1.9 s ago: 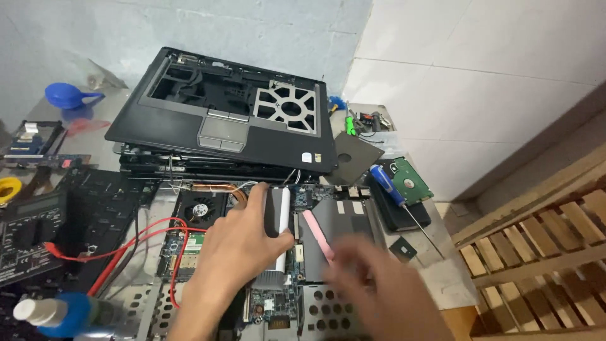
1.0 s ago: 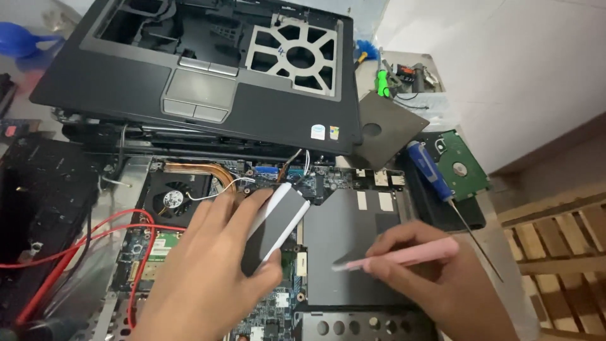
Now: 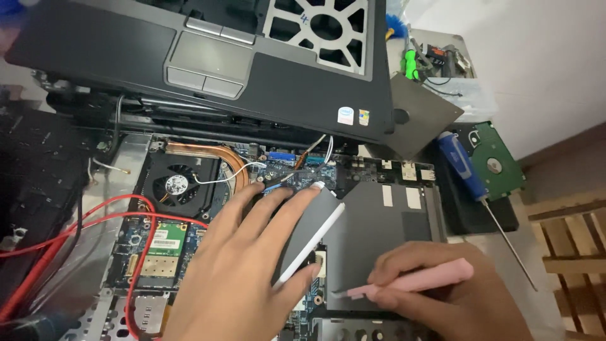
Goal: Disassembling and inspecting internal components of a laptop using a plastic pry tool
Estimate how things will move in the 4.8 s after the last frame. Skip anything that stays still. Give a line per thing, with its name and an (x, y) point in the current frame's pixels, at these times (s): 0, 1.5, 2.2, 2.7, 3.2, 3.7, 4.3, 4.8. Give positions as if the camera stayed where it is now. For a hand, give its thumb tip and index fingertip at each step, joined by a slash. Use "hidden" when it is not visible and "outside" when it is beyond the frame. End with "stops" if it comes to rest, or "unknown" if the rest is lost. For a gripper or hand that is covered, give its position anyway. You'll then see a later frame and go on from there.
pink pry tool with metal tip: (411, 281) (424, 305) (418, 290) (415, 267) (408, 248) (408, 250) (410, 273) (404, 251)
white and gray portable lamp: (303, 235) (295, 243) (297, 244) (295, 241) (291, 239) stops
left hand: (315, 267)/(314, 190) (308, 287)/(302, 196) (312, 273)/(304, 193) (309, 272)/(297, 195) (304, 272)/(293, 194) stops
right hand: (373, 289)/(371, 283) (375, 334)/(370, 333) (373, 305)/(360, 299) (372, 277)/(365, 273) (370, 255)/(359, 246) (369, 252)/(366, 249) (372, 279)/(355, 277) (367, 255)/(357, 253)

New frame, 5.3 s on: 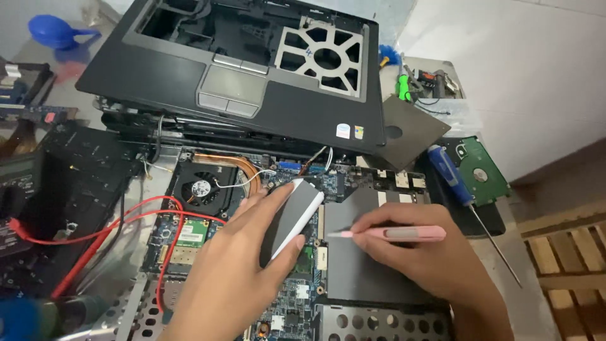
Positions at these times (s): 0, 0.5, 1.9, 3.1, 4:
pink pry tool with metal tip: (390, 234) (389, 214) (383, 211) (386, 204) (387, 211)
right hand: (359, 236)/(350, 238) (362, 215)/(352, 217) (351, 214)/(347, 221) (348, 205)/(353, 228) (350, 207)/(357, 223)

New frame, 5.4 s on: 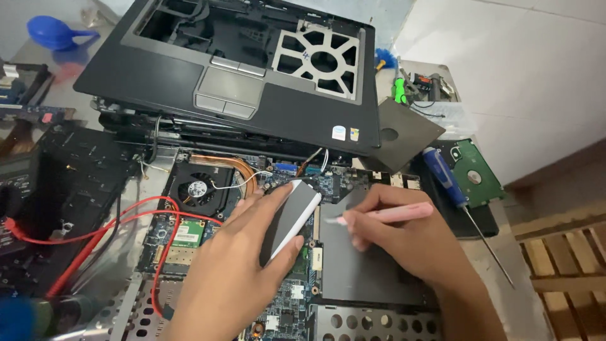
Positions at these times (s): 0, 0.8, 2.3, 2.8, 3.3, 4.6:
white and gray portable lamp: (288, 224) (287, 224) (289, 222) (288, 224) (283, 217) (132, 195)
left hand: (295, 240)/(291, 189) (296, 240)/(290, 187) (296, 239)/(291, 188) (295, 240)/(291, 188) (289, 238)/(285, 182) (211, 223)/(166, 151)

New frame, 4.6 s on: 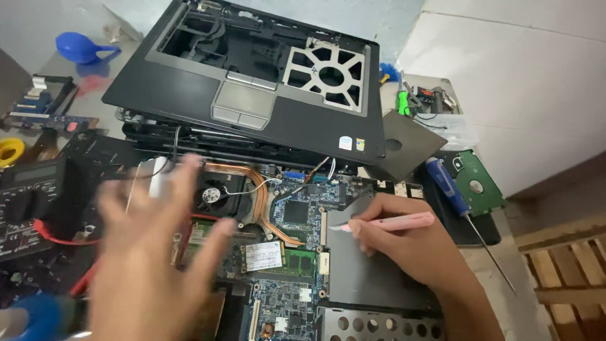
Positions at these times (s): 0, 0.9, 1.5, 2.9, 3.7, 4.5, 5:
white and gray portable lamp: (150, 199) (143, 217) stops
left hand: (224, 226)/(184, 158) (289, 273)/(305, 249) (289, 272)/(296, 246) (291, 274)/(292, 235) (302, 278)/(293, 216) (291, 255)/(292, 224) (288, 257)/(295, 237)
right hand: (352, 220)/(363, 238) (351, 231)/(364, 246) (348, 230)/(365, 245) (352, 229)/(362, 246) (395, 245)/(404, 261) (350, 228)/(358, 242) (349, 227)/(361, 242)

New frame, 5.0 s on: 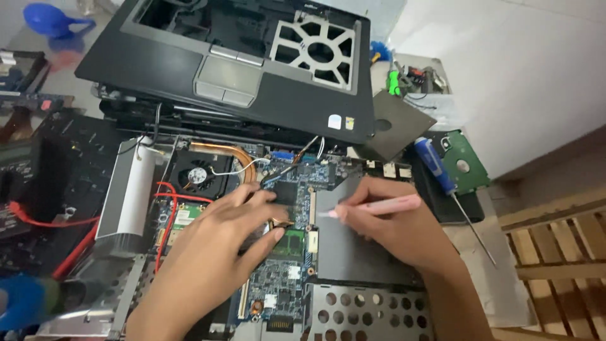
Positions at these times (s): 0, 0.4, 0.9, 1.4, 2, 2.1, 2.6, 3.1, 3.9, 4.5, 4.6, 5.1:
pink pry tool with metal tip: (373, 208) (373, 209) (374, 205) (375, 203) (374, 210) (375, 206) (375, 212) (373, 206) (381, 204) (382, 215) (382, 205) (384, 203)
left hand: (278, 235)/(284, 215) (277, 244)/(282, 219) (278, 246)/(284, 218) (277, 245)/(284, 221) (279, 247)/(286, 218) (279, 247)/(285, 222) (277, 245)/(284, 211) (279, 245)/(284, 214) (279, 243)/(282, 202) (279, 245)/(282, 202) stops
right hand: (339, 204)/(351, 219) (341, 205)/(354, 219) (340, 206)/(351, 221) (342, 200)/(351, 214) (343, 207)/(360, 221) (343, 209)/(356, 220) (345, 209)/(358, 222) (343, 213)/(350, 222) (351, 204)/(360, 218) (347, 221)/(357, 234) (348, 212)/(359, 228) (354, 201)/(364, 218)

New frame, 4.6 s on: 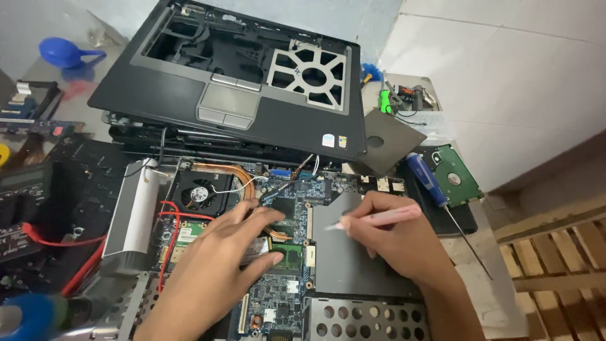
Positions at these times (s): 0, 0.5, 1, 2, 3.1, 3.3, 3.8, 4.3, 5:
pink pry tool with metal tip: (376, 219) (377, 217) (378, 228) (375, 212) (378, 223) (381, 218) (377, 221) (373, 213) (392, 210)
right hand: (344, 227)/(355, 242) (349, 216)/(359, 232) (343, 222)/(357, 239) (342, 220)/(350, 228) (342, 230)/(358, 244) (348, 215)/(360, 228) (348, 221)/(361, 233) (348, 212)/(357, 222) (364, 207)/(375, 219)

